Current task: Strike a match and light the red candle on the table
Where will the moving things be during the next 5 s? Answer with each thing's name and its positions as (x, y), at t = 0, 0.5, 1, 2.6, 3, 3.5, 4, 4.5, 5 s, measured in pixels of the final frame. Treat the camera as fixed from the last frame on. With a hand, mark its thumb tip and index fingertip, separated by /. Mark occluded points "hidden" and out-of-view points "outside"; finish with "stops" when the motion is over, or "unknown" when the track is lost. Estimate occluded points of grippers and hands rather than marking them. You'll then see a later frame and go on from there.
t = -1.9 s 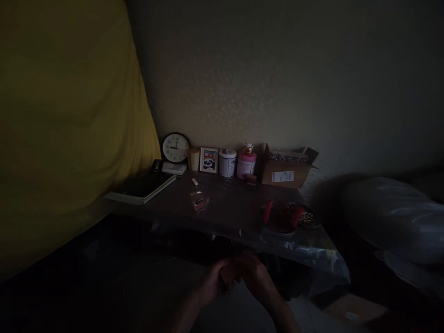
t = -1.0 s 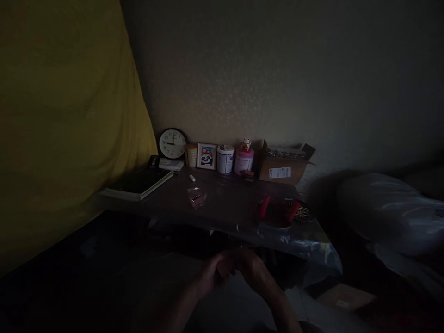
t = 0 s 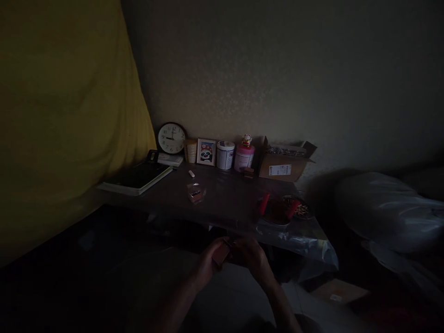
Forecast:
small brown matchbox: (221, 254) (221, 255) (222, 256) (221, 251) (221, 252) (220, 252) (222, 252) (228, 247) (228, 248)
left hand: (221, 241)/(227, 238) (222, 241)/(228, 237) (222, 242)/(228, 238) (221, 237)/(226, 238) (220, 237)/(225, 242) (220, 238)/(220, 250) (224, 238)/(225, 242) (232, 243)/(233, 240) (232, 244)/(234, 241)
right hand: (241, 244)/(236, 244) (239, 244)/(234, 243) (236, 248)/(232, 250) (229, 253)/(226, 260) (227, 256)/(225, 261) (225, 258)/(223, 262) (225, 256)/(223, 259) (239, 245)/(238, 247) (240, 243)/(239, 244)

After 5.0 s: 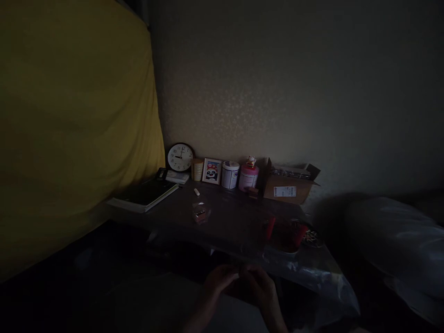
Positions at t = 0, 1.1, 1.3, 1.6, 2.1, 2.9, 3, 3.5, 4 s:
small brown matchbox: (232, 277) (231, 276) (231, 276) (229, 275) (229, 274) (236, 270) (231, 269) (200, 270) (201, 271)
wooden matchstick: hidden hidden hidden hidden hidden (270, 261) (270, 257) (289, 249) (286, 240)
left hand: (236, 273)/(239, 269) (234, 271)/(237, 267) (233, 271)/(236, 268) (233, 268)/(236, 268) (231, 270)/(232, 266) (239, 261)/(243, 258) (234, 261)/(238, 259) (201, 268)/(205, 262) (199, 271)/(203, 271)
right hand: (245, 272)/(244, 274) (247, 272)/(243, 272) (246, 272)/(243, 273) (247, 272)/(243, 273) (248, 272)/(243, 271) (275, 266)/(270, 258) (280, 265)/(274, 259) (297, 257)/(292, 252) (294, 249)/(292, 247)

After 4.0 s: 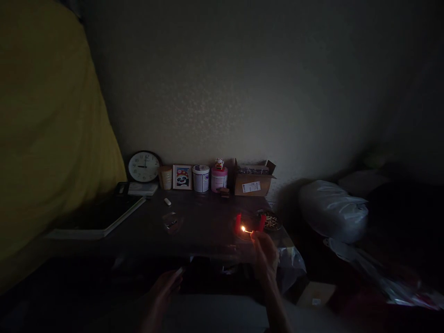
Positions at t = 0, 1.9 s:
wooden matchstick: (248, 231) (242, 214)
left hand: (172, 281)/(176, 279) (175, 271)/(179, 268)
right hand: (253, 237)/(253, 235) (245, 216)/(245, 218)

